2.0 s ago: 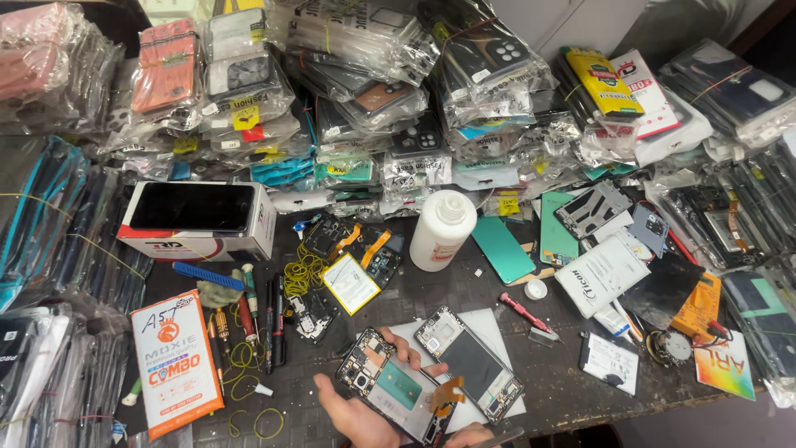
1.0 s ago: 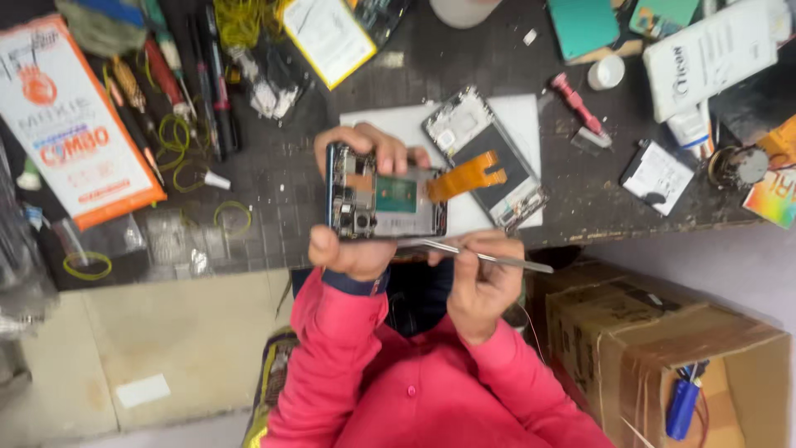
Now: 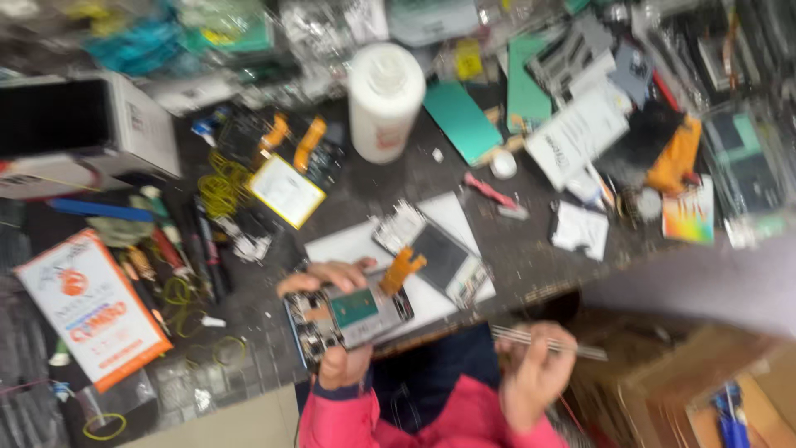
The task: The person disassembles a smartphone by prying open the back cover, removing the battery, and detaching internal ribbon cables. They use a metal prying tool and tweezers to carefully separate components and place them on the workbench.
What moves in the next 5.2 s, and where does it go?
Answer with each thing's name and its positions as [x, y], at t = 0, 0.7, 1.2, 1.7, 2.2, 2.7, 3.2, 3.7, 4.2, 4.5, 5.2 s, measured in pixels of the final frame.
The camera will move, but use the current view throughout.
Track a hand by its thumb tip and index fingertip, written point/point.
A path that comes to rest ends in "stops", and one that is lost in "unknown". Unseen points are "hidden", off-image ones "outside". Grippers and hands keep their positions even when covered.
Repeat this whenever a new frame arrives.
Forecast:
metal tweezers: [547, 343] hidden hidden [468, 328] [452, 329] [596, 247] [579, 160] [625, 250] [660, 319] [608, 320] [449, 335]
left hand: [338, 352]/[315, 280] [326, 356]/[305, 292] [335, 358]/[306, 288] [346, 342]/[313, 287] [353, 337]/[317, 284] [342, 340]/[299, 282] [344, 339]/[310, 283] [343, 340]/[309, 285] [353, 338]/[312, 284] [371, 334]/[328, 283] [373, 344]/[321, 287]
right hand: [539, 338]/[543, 332] outside outside [445, 324]/[463, 316] [431, 328]/[449, 318] [577, 249]/[573, 234] [592, 180]/[582, 150] [590, 182]/[578, 152] [677, 311]/[674, 309] [596, 315]/[603, 311] [421, 328]/[441, 320]

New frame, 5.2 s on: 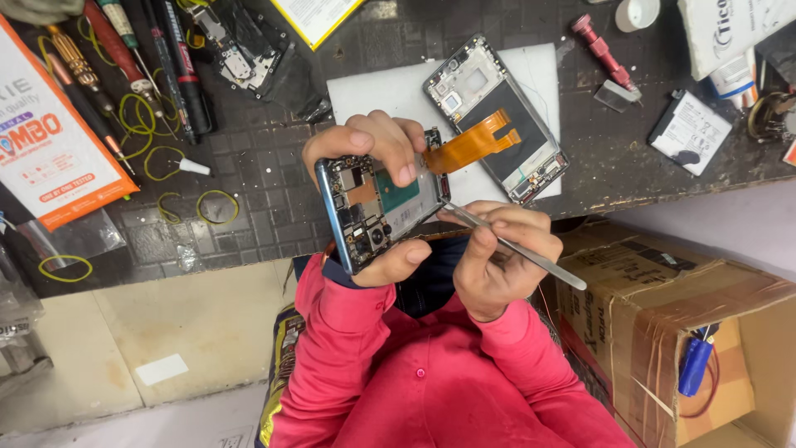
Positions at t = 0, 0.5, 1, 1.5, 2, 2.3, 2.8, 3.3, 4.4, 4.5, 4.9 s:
opened blue smartphone with orange ribbon cable: [382, 202] [383, 205] [385, 203] [382, 202] [380, 202] [379, 199] [372, 198] [373, 197] [366, 193] stops
metal tweezers: [515, 246] [506, 247] [491, 257] [513, 236] [491, 257] [497, 244] [508, 232] [511, 225] [527, 189] [532, 199] [518, 202]
left hand: [429, 252]/[364, 152] [434, 252]/[369, 147] [436, 243]/[371, 138] [436, 246]/[362, 133] [428, 229]/[364, 117] [420, 223]/[355, 110] [410, 217]/[342, 108] [410, 219]/[341, 106] [401, 216]/[327, 92] [398, 218]/[322, 88] [395, 224]/[320, 91]
right hand: [479, 230]/[507, 225] [470, 228]/[501, 226] [460, 236]/[488, 236] [473, 224]/[503, 218] [459, 235]/[489, 235] [464, 230]/[494, 225] [484, 224]/[507, 215] [482, 218]/[506, 207] [494, 202]/[511, 188] [491, 200]/[508, 190] [476, 201]/[495, 186]

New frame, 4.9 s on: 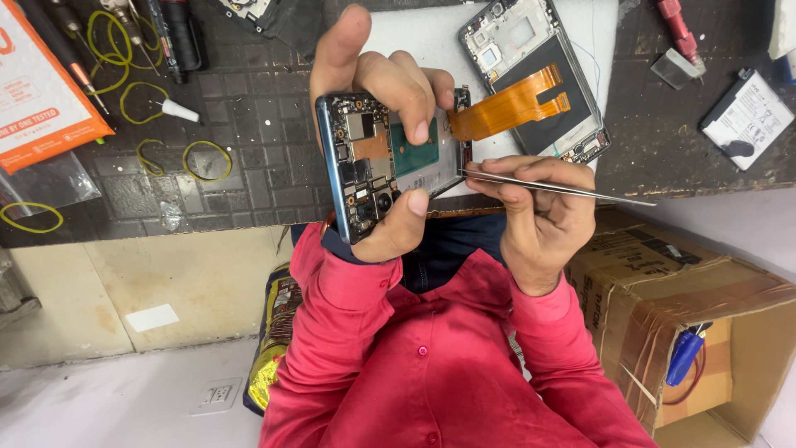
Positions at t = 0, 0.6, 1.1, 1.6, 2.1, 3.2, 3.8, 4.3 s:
metal tweezers: [557, 189] [544, 212] [566, 210] [562, 191] [535, 230] [499, 135] [487, 138] [496, 127]
left hand: [430, 200]/[354, 23] [428, 201]/[354, 25] [430, 196]/[350, 20] [428, 197]/[359, 29] [426, 195]/[361, 23] [435, 203]/[383, 38] [443, 204]/[390, 45] [439, 206]/[383, 47]
right hand: [509, 182]/[532, 167] [497, 191]/[522, 186] [519, 190]/[544, 181] [504, 183]/[521, 168] [477, 194]/[500, 189] [463, 172]/[520, 179] [467, 173]/[505, 189] [468, 177]/[483, 171]

